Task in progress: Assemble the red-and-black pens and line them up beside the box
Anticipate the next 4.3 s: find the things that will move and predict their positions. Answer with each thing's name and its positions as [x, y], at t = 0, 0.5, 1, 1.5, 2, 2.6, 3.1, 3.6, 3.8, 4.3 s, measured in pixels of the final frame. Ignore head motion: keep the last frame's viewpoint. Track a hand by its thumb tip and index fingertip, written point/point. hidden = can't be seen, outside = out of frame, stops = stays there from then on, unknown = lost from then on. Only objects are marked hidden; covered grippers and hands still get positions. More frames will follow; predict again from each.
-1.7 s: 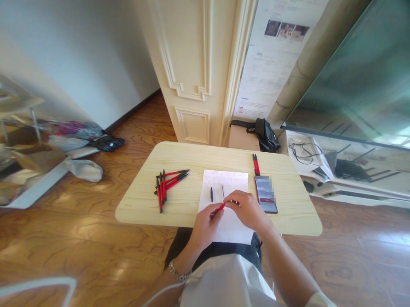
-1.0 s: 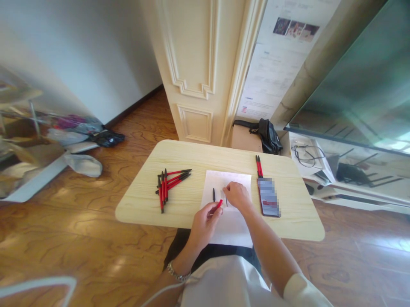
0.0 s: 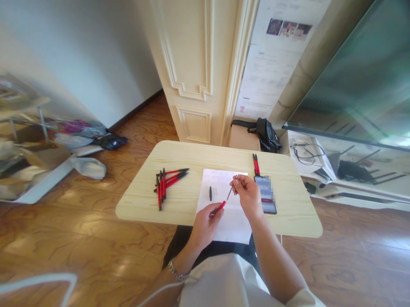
red pen barrel: [219, 208] [218, 207] [214, 207] [209, 204] [212, 205] [218, 205] [217, 205] [213, 205] [210, 205] [214, 204]
black pen tip section: [210, 194] [210, 194] [210, 194] [210, 194] [210, 194] [210, 194] [210, 194] [210, 194] [209, 195] [230, 178]
thin ink refill: [229, 193] [225, 195] [219, 198] [213, 193] [218, 192] [225, 191] [223, 192] [218, 193] [215, 191] [220, 190]
left hand: [224, 210]/[226, 205] [223, 209]/[225, 204] [218, 209]/[222, 207] [212, 207]/[216, 203] [216, 207]/[219, 204] [222, 209]/[224, 205] [221, 208]/[223, 205] [217, 208]/[219, 204] [214, 208]/[216, 203] [218, 207]/[221, 204]
right hand: [236, 180]/[235, 178] [229, 188]/[228, 186] [222, 193]/[223, 192] [217, 190]/[219, 191] [226, 182]/[224, 181] [233, 180]/[231, 180] [227, 183]/[226, 182] [222, 189]/[219, 187] [212, 188]/[214, 190] [234, 172]/[232, 174]

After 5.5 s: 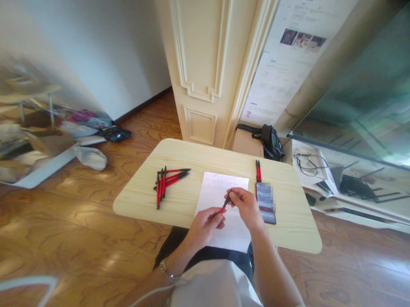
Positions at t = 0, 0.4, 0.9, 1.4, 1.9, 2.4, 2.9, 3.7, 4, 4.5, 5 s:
red pen barrel: [221, 211] [221, 211] [220, 208] [221, 210] [221, 210] [221, 210] [221, 209] [221, 209] [221, 209] [219, 206] [225, 201]
black pen tip section: [227, 200] [227, 198] [225, 194] [224, 199] [225, 199] [225, 199] [226, 198] [225, 198] [224, 201] [220, 193] hidden
left hand: [223, 214]/[227, 213] [225, 213]/[225, 213] [225, 212]/[222, 212] [225, 213]/[222, 214] [225, 212]/[223, 212] [225, 213]/[223, 214] [225, 213]/[223, 213] [225, 213]/[223, 214] [225, 212]/[222, 214] [223, 207]/[222, 205] [225, 209]/[222, 199]
right hand: [232, 193]/[228, 192] [229, 193]/[230, 194] [222, 194]/[224, 198] [224, 192]/[227, 196] [230, 191]/[226, 192] [229, 192]/[226, 193] [232, 191]/[225, 192] [230, 192]/[224, 191] [228, 192]/[223, 194] [233, 193]/[227, 190] [242, 196]/[238, 195]

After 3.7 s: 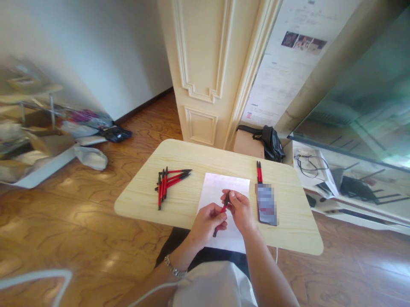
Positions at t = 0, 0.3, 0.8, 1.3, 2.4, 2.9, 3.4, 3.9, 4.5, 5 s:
red pen barrel: [222, 211] [222, 210] [221, 208] [227, 202] [258, 193] [245, 188] [243, 193] [242, 193] [252, 189] [256, 191]
left hand: [227, 214]/[224, 215] [227, 214]/[224, 215] [225, 208]/[223, 207] [226, 210]/[224, 200] [220, 204]/[223, 199] [222, 200]/[227, 192] stops
right hand: [232, 193]/[225, 193] [229, 194]/[225, 195] [234, 194]/[228, 191] [243, 197]/[239, 197] [270, 181]/[261, 184] [247, 183]/[240, 184] [233, 188]/[233, 190] [233, 189]/[232, 190] [246, 183]/[241, 188] [269, 183]/[256, 196]

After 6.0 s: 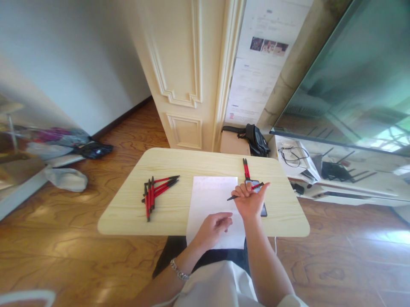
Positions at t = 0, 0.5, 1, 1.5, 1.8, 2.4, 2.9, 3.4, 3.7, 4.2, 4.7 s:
red pen barrel: [247, 190] [222, 202] [240, 189] [253, 170] [250, 169] stops
red pen barrel: [147, 204] [147, 204] [147, 204] [147, 204] [147, 204] [147, 204] [145, 193] [147, 191] [154, 195] [209, 205] [212, 206]
left hand: [231, 219]/[233, 214] [216, 197]/[221, 197] [228, 194]/[231, 189] [211, 204]/[212, 197] [211, 204]/[213, 197] [213, 200]/[214, 194] [159, 202]/[159, 201] [159, 197]/[154, 202] [160, 196]/[156, 201] [210, 216]/[205, 220] [213, 216]/[206, 222]
right hand: [269, 183]/[251, 193] [232, 219]/[225, 203] [245, 197]/[241, 193] [254, 171]/[253, 170] [251, 173]/[251, 172] [252, 170]/[252, 169] [214, 213]/[211, 206] [217, 213]/[215, 206] [218, 213]/[217, 207] [227, 213]/[225, 206] [227, 213]/[226, 206]

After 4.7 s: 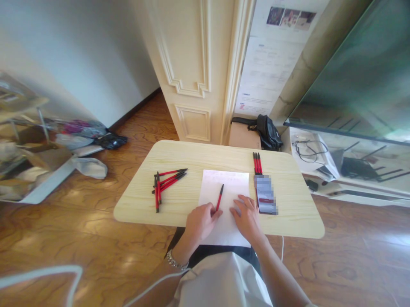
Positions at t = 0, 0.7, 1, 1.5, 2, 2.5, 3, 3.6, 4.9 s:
red pen barrel: [219, 200] [217, 204] [217, 204] [220, 204] [218, 210] [217, 216] stops
left hand: [221, 211]/[213, 216] [206, 208]/[201, 215] [206, 208]/[202, 216] [206, 205]/[206, 211] [224, 203]/[223, 207] [222, 203]/[224, 213] [222, 204]/[227, 207] [223, 204]/[227, 208] [223, 205]/[226, 204]
right hand: [234, 209]/[234, 201] [233, 203]/[232, 198] [219, 191]/[225, 195] [218, 187]/[223, 194] [225, 188]/[220, 188] [227, 187]/[219, 191] [225, 188]/[221, 189] stops

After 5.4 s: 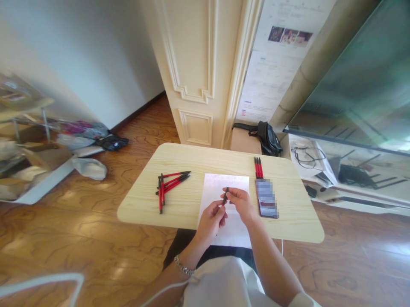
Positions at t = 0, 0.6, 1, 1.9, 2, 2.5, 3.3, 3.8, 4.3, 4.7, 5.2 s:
red pen barrel: [220, 214] [213, 215] [207, 215] [210, 215] [210, 214] [214, 214] [213, 214] [216, 216] [223, 205] [223, 206] [229, 208]
black pen tip section: [225, 196] [228, 183] [218, 196] [180, 183] stops
thin ink refill: hidden [220, 199] [211, 197] [214, 199] [214, 198] [219, 198] [230, 202] [227, 192] stops
left hand: [226, 206]/[228, 204] [219, 209]/[222, 207] [212, 207]/[215, 205] [214, 208]/[218, 206] [214, 208]/[217, 206] [219, 208]/[222, 206] [218, 208]/[221, 205] [221, 210]/[220, 201] [224, 210]/[224, 206] [224, 209]/[225, 208] [229, 212]/[231, 216]
right hand: [228, 193]/[224, 190] [231, 179]/[229, 177] [217, 193]/[219, 195] [226, 193]/[227, 198] [225, 196]/[227, 201] [222, 196]/[221, 200] [229, 194]/[230, 198] [221, 201]/[220, 203] [227, 195]/[224, 196] [226, 197]/[224, 194] [231, 196]/[226, 197]

